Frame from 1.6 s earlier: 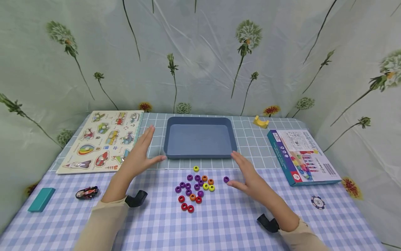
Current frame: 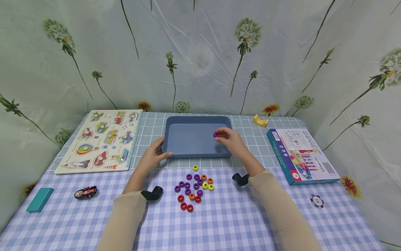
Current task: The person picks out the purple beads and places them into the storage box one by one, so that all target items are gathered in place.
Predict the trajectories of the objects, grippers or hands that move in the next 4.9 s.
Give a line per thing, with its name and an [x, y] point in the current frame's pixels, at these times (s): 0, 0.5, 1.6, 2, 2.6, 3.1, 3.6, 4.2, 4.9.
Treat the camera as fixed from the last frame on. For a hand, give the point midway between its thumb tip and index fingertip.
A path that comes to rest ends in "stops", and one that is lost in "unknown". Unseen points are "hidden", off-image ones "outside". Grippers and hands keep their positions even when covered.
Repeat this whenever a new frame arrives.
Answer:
purple bead: [189, 176] [189, 176] [189, 176] [190, 177] [205, 140] [211, 142] stops
purple bead: [197, 177] [197, 177] [197, 177] [197, 177] [197, 177] [197, 177] [197, 177] [197, 177] [197, 158]
right hand: [213, 136] [210, 139] [187, 177] [185, 178] [202, 142] [209, 142] [204, 142] [192, 178] [195, 161]

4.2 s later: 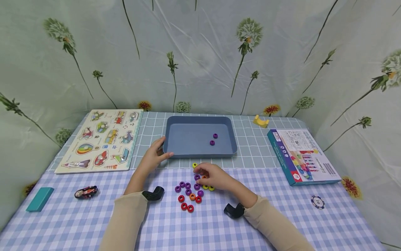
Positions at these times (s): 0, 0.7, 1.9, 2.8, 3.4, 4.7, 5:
purple bead: [197, 177] [198, 159] hidden [218, 141] stops
purple bead: [201, 182] [201, 182] [201, 182] [201, 182] [205, 155] hidden [211, 148]
right hand: [193, 178] [195, 161] [212, 139] [197, 186] [202, 157] [198, 160] [193, 183]

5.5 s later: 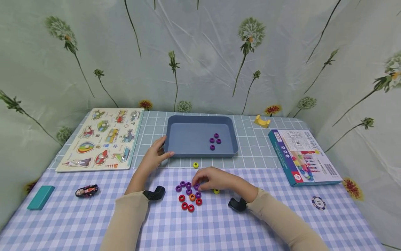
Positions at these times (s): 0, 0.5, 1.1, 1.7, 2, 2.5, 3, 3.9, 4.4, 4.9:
purple bead: [197, 186] [211, 143] [214, 145] [218, 147] stops
purple bead: [198, 195] [198, 195] [198, 195] [198, 195] [198, 195] [198, 196] [206, 153] [211, 148] [214, 145] [214, 145]
right hand: [193, 188] [208, 145] [212, 144] [200, 170] [195, 194] [194, 198] [203, 155] [209, 140] [188, 175] [185, 188]

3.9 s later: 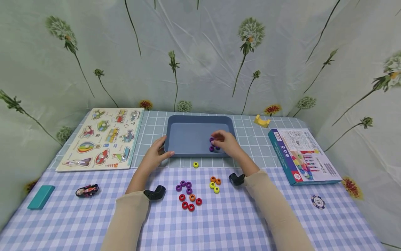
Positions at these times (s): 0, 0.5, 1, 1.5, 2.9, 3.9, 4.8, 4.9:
purple bead: [189, 185] [189, 185] [189, 185] [193, 165] [210, 144] stops
purple bead: [189, 191] [189, 191] [189, 191] [189, 191] [189, 191] [188, 193] [213, 140] [213, 140]
right hand: [209, 140] [189, 175] [185, 188] [190, 166] [195, 157] [184, 196] [210, 140] [211, 140]

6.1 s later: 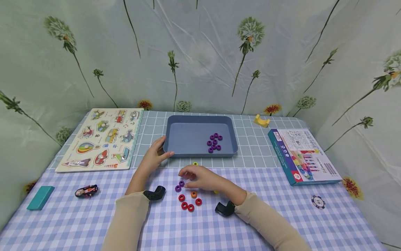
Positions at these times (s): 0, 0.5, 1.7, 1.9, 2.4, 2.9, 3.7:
purple bead: [182, 183] [183, 181] [212, 139] [212, 140] [212, 142] [212, 142] hidden
purple bead: [178, 188] [178, 188] [178, 188] [178, 188] [178, 188] [178, 188] [205, 139]
right hand: [179, 183] [179, 183] [209, 138] [205, 138] [178, 173] [173, 192] [202, 141]

